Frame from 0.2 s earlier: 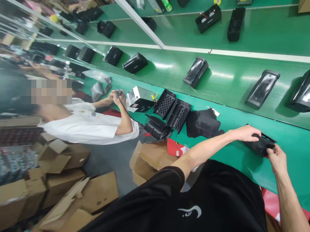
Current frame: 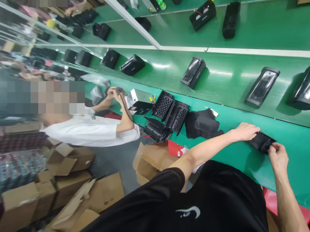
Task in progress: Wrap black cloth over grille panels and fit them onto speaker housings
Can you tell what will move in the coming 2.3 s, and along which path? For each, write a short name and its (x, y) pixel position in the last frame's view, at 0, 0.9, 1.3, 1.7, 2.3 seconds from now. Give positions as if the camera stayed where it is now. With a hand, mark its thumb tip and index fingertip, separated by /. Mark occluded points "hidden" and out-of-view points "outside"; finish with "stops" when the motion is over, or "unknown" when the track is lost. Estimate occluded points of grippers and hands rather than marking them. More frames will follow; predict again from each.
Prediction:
black cloth piece: (260, 141) (259, 146) (255, 155) stops
black plastic grille panel: (262, 139) (259, 144) (256, 154) stops
left hand: (255, 136)/(258, 135) (249, 134)/(249, 127) (241, 142)/(244, 133) (237, 145)/(243, 134) (239, 145)/(245, 132)
right hand: (270, 147)/(272, 144) (276, 149)/(280, 149) (277, 160)/(283, 158) stops

